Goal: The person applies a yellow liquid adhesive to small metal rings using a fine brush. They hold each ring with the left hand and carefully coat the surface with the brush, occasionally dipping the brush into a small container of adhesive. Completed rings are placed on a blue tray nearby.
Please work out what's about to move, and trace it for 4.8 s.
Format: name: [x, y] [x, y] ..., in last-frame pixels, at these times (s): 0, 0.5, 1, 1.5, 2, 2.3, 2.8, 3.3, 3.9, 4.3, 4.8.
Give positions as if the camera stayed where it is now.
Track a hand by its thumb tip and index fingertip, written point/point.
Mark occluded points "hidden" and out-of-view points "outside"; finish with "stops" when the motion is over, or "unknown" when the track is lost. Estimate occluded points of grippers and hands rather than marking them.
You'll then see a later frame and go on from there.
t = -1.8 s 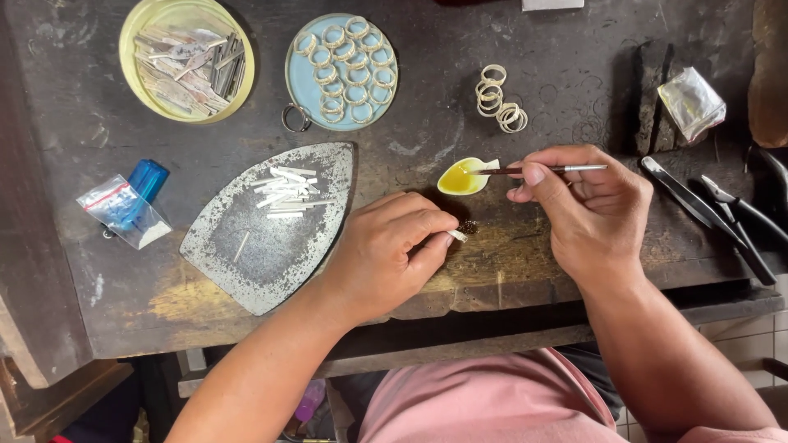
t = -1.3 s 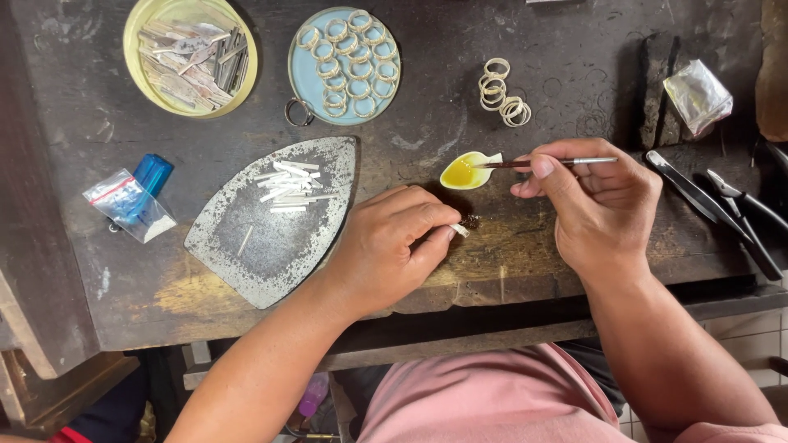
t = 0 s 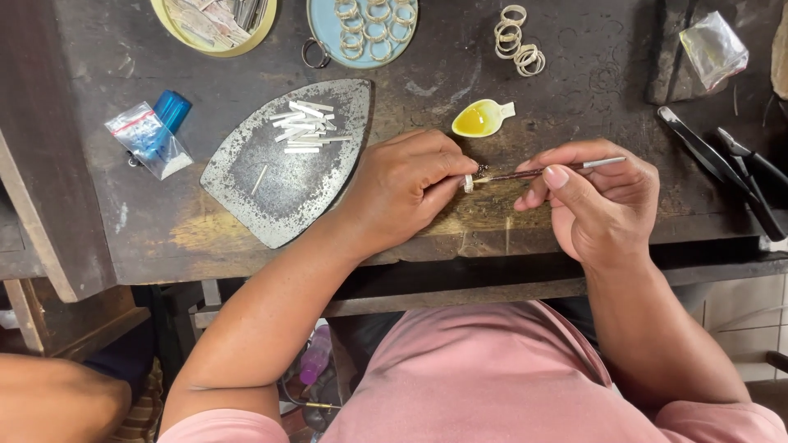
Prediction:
fine brush with brown handle: [549, 170] [547, 171] [545, 171] [545, 170] [546, 171] [564, 165] [559, 110] [551, 112] [575, 149] [549, 166] [547, 166]
left hand: [461, 171]/[477, 168] [459, 173]/[476, 169] [461, 172]/[476, 169] [460, 173]/[475, 170] [460, 171]/[475, 171] [461, 167]/[472, 165] [459, 164]/[463, 163] [456, 162]/[461, 161] [458, 170]/[468, 167] [460, 169]/[475, 166] [460, 166]/[474, 166]
right hand: [546, 169]/[544, 185] [541, 174]/[538, 171] [540, 173]/[538, 173] [541, 171]/[539, 176] [541, 170]/[539, 172] [566, 165]/[559, 159] [553, 105]/[552, 101] [542, 108]/[543, 102] [578, 143]/[568, 144] [547, 164]/[544, 180] [544, 163]/[540, 165]

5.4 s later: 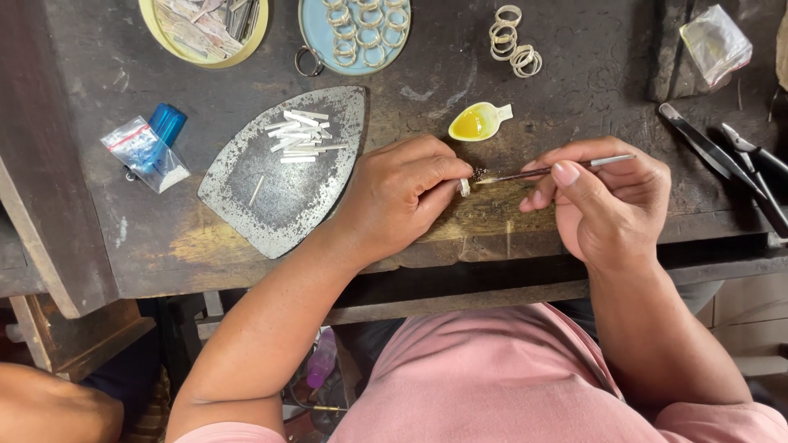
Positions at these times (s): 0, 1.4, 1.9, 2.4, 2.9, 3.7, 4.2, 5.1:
fine brush with brown handle: [554, 169] [584, 166] [583, 167] [591, 171] [573, 166] [548, 160] [543, 169] [551, 165]
small silver ring: [464, 187] [466, 157] [467, 158] [465, 156] [465, 154] [459, 149] [451, 142] [450, 142]
left hand: [456, 173]/[470, 172] [462, 162]/[460, 162] [463, 167]/[462, 165] [459, 165]/[460, 162] [459, 164]/[460, 164] [456, 159]/[457, 156] [447, 150]/[446, 150] [446, 151]/[444, 151]
right hand: [555, 166]/[546, 170] [585, 161]/[575, 163] [586, 164]/[575, 166] [616, 189]/[579, 189] [755, 276]/[662, 202] [545, 160]/[543, 157] [532, 164]/[534, 165] [547, 160]/[548, 161]

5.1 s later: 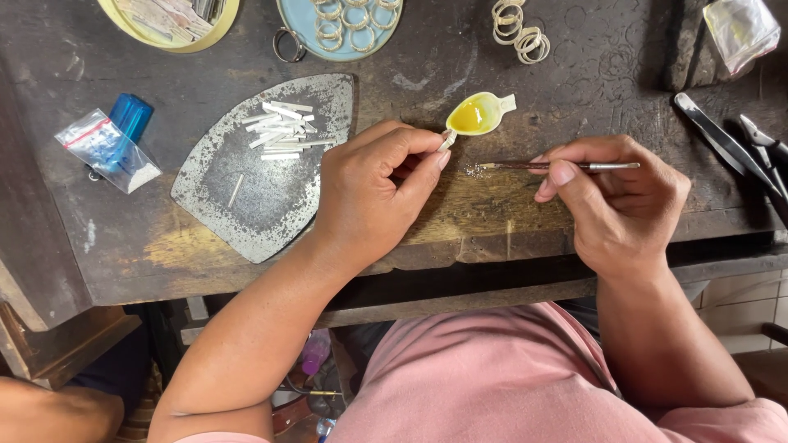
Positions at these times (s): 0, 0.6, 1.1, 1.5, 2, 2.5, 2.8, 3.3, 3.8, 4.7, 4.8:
fine brush with brown handle: [559, 165] [555, 166] [555, 166] [550, 168] [556, 167] [576, 193] [566, 194] [564, 194] [564, 199] [600, 193] [585, 186]
small silver ring: [448, 140] [448, 140] [450, 140] [449, 140] [453, 148] [475, 211] [477, 216] [477, 216] [477, 216] [485, 194] [485, 190]
left hand: [443, 149]/[442, 150] [443, 149]/[442, 150] [443, 151]/[442, 152] [443, 151]/[442, 152] [447, 156]/[451, 155] [467, 198]/[487, 199] [472, 202]/[491, 199] [474, 202]/[490, 200] [472, 201]/[488, 202] [489, 211]/[480, 216] [489, 207]/[479, 213]
right hand: [555, 159]/[555, 160] [548, 161]/[550, 161] [550, 160]/[551, 161] [544, 161]/[546, 163] [551, 168]/[552, 163] [596, 186]/[576, 190] [576, 188]/[561, 188] [568, 191]/[557, 190] [565, 203]/[558, 186] [610, 194]/[600, 184] [589, 186]/[582, 181]

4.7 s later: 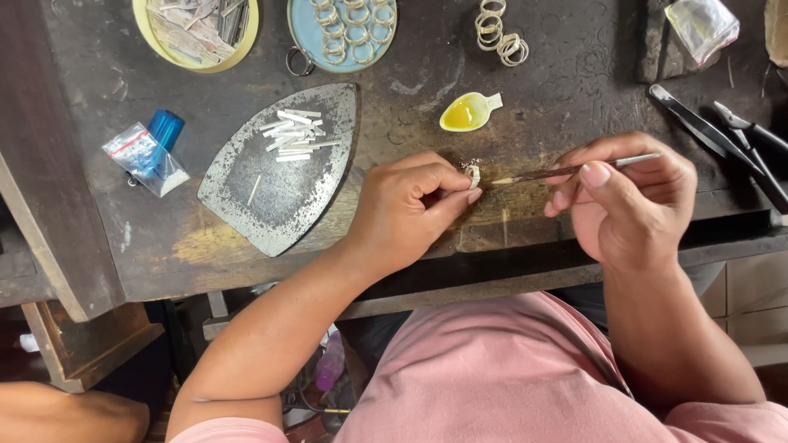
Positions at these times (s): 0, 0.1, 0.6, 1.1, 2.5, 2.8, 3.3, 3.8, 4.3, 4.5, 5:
fine brush with brown handle: [576, 169] [564, 164] [554, 165] stops
right hand: [584, 167]/[576, 161] [567, 164]/[562, 161] [555, 163]/[549, 157] [559, 162]/[552, 157] [553, 163]/[551, 160] [551, 164]/[550, 160] [551, 167]/[548, 161] [562, 164]/[559, 162] stops

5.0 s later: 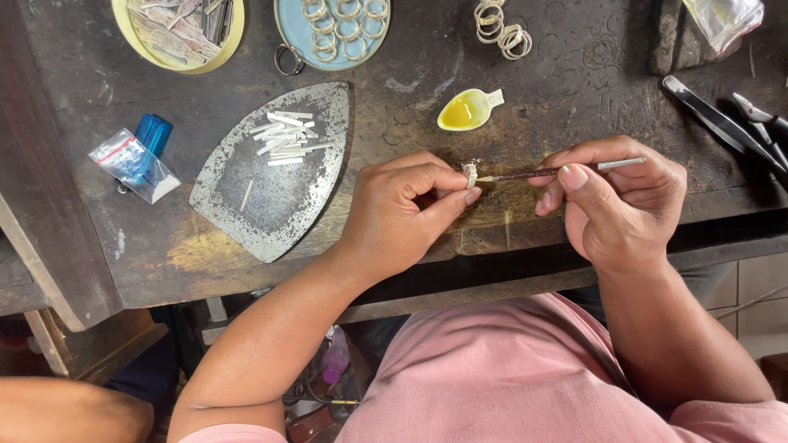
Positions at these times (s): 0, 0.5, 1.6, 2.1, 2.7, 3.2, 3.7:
left hand: [477, 190]/[468, 195] [476, 189]/[467, 194] [476, 191]/[467, 195] [477, 190]/[468, 195] [466, 181]/[465, 183] stops

